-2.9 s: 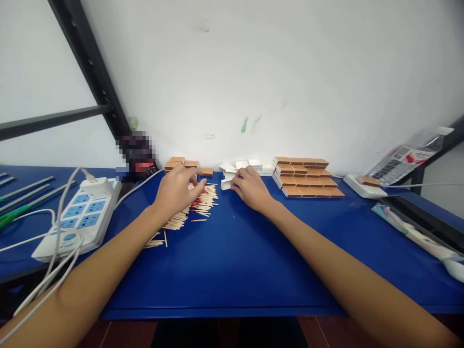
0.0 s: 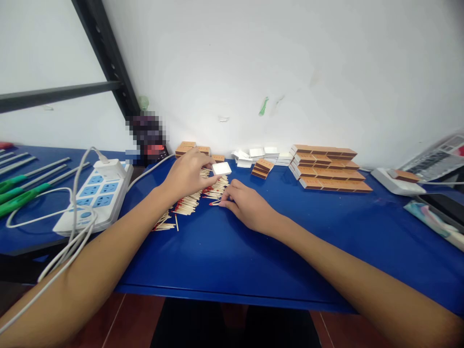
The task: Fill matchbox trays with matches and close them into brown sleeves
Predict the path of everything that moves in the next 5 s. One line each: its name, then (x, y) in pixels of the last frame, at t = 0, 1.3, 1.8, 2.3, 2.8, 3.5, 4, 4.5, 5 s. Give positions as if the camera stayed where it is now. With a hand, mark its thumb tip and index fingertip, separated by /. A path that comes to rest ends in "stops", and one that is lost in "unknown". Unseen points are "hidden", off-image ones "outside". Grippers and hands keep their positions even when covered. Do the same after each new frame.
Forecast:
white matchbox tray: (222, 168) (225, 171) (225, 170) (225, 171) (228, 179) (225, 173) (224, 173) (224, 174) (231, 180)
small bunch of red-tipped matches: (216, 204) (227, 201) (213, 201) (213, 203) (230, 180) hidden hidden hidden hidden
small bunch of red-tipped matches: hidden hidden hidden hidden hidden hidden hidden (217, 199) (231, 181)
left hand: (220, 176)/(214, 172) (223, 178)/(220, 170) (222, 178)/(221, 168) (223, 179)/(220, 170) (223, 185)/(224, 173) (220, 180)/(220, 171) (219, 181)/(219, 171) (219, 182)/(219, 171) (227, 188)/(228, 175)
right hand: (223, 201)/(225, 204) (233, 199)/(236, 201) (221, 201)/(220, 201) (221, 202)/(222, 203) (239, 180)/(239, 182) (217, 203)/(213, 202) (222, 198)/(223, 199) (225, 197)/(226, 200) (237, 179)/(237, 181)

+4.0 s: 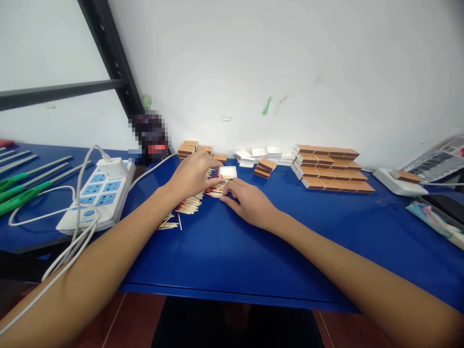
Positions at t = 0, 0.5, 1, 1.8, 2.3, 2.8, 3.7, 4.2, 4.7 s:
white matchbox tray: (228, 172) (228, 173) (234, 179) (228, 171) stops
small bunch of red-tipped matches: hidden (220, 199) (233, 180) hidden hidden hidden hidden hidden hidden
left hand: (222, 181)/(222, 170) (221, 181)/(221, 171) (230, 188)/(230, 175) (222, 179)/(222, 170) (222, 180)/(222, 168) (222, 181)/(222, 170) (224, 177)/(221, 170) stops
right hand: (224, 198)/(226, 198) (227, 196)/(228, 199) (240, 178)/(240, 180) (222, 201)/(222, 202) (224, 198)/(224, 202) (222, 202)/(223, 204) (230, 187)/(230, 189) (224, 198)/(224, 200) (222, 196)/(223, 199)

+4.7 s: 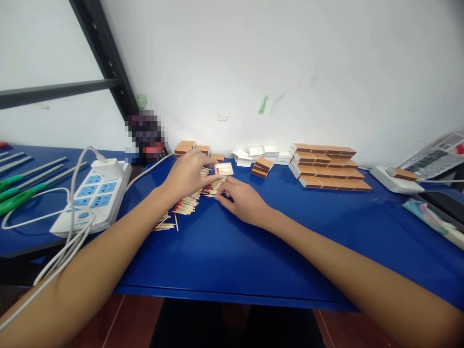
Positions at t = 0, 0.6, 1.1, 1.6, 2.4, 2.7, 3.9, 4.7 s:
white matchbox tray: (224, 169) (225, 174) (231, 181) (233, 183) (226, 169) (227, 169) (227, 168) (226, 175)
small bunch of red-tipped matches: (213, 196) (231, 183) (233, 180) (233, 185) hidden hidden hidden hidden
small bunch of red-tipped matches: hidden hidden (230, 197) (230, 197) (228, 198) (228, 196) (216, 202) (225, 178)
left hand: (220, 177)/(219, 169) (223, 183)/(219, 173) (226, 188)/(226, 176) (229, 192)/(228, 179) (223, 176)/(219, 171) (224, 177)/(220, 172) (223, 175)/(222, 170) (221, 182)/(220, 172)
right hand: (219, 197)/(220, 199) (239, 183)/(240, 186) (242, 180)/(243, 184) (241, 184)/(240, 185) (229, 197)/(237, 197) (237, 198)/(239, 201) (224, 200)/(224, 203) (233, 181)/(234, 184)

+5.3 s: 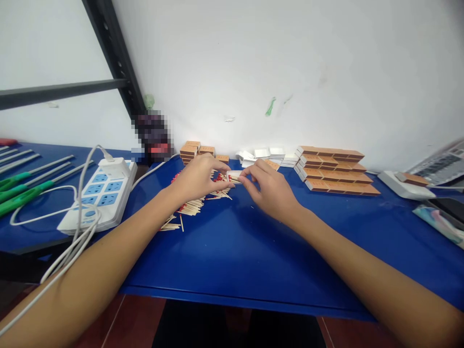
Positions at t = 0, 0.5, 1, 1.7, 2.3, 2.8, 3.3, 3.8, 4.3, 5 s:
white matchbox tray: (236, 177) (231, 170) (232, 169) (230, 171) (234, 177) (234, 182) (235, 179) (234, 182) (225, 169) (227, 171)
small bunch of red-tipped matches: hidden (227, 195) (215, 203) (223, 196) (234, 179) hidden hidden hidden hidden hidden
left hand: (234, 185)/(231, 178) (229, 178)/(225, 172) (227, 176)/(226, 170) (225, 179)/(224, 171) (233, 185)/(230, 175) (224, 178)/(223, 176) (223, 177)/(223, 175) (231, 188)/(239, 177) (226, 178)/(222, 167) (226, 181)/(223, 169)
right hand: (242, 178)/(242, 180) (235, 195)/(236, 198) (221, 203)/(219, 200) (230, 193)/(231, 195) (241, 179)/(241, 181) (241, 181)/(244, 182) (238, 185)/(240, 187) (246, 183)/(244, 187) (228, 198)/(231, 196) (230, 203)/(230, 205)

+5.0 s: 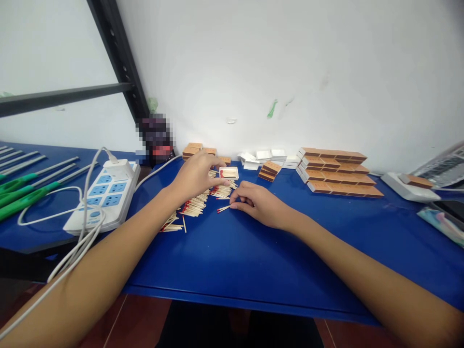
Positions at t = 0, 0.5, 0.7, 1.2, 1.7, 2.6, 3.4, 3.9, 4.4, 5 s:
white matchbox tray: (229, 173) (229, 177) (231, 180) (233, 181) (227, 174) (235, 183) (236, 185) (236, 186) (231, 177) (228, 175)
small bunch of red-tipped matches: (224, 208) (227, 206) (235, 186) (234, 180) hidden hidden hidden hidden hidden hidden
small bunch of red-tipped matches: hidden hidden hidden hidden (225, 199) (236, 184) (237, 188) hidden hidden hidden
left hand: (229, 182)/(225, 171) (227, 186)/(225, 173) (230, 191)/(228, 177) (233, 192)/(229, 178) (228, 182)/(221, 172) (234, 195)/(232, 178) (237, 198)/(235, 181) (238, 199)/(236, 184) (232, 186)/(229, 175) (228, 182)/(224, 172)
right hand: (232, 205)/(232, 207) (234, 202)/(236, 207) (242, 185)/(243, 187) (245, 180)/(246, 183) (232, 199)/(234, 202) (245, 184)/(245, 186) (243, 185)/(244, 188) (240, 188)/(244, 190) (235, 188)/(240, 193) (227, 203)/(227, 207)

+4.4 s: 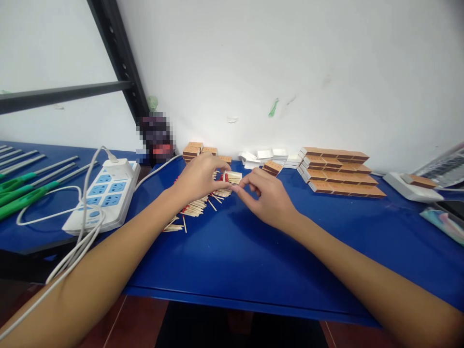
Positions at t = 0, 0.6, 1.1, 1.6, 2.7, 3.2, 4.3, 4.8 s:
white matchbox tray: (232, 177) (229, 174) (229, 174) (229, 175) (229, 177) (238, 184) (226, 170) (225, 169)
small bunch of red-tipped matches: hidden (217, 200) (214, 203) (230, 204) (231, 212) (240, 188) hidden hidden
left hand: (233, 186)/(230, 175) (228, 181)/(225, 171) (229, 182)/(224, 171) (228, 185)/(226, 172) (228, 185)/(225, 174) (238, 196)/(235, 180) (226, 175)/(222, 166) (224, 177)/(219, 168)
right hand: (236, 188)/(241, 193) (227, 203)/(227, 207) (223, 205)/(225, 209) (239, 202)/(240, 206) (238, 207)/(241, 212) (247, 185)/(247, 187) (224, 198)/(225, 201) (225, 198)/(227, 202)

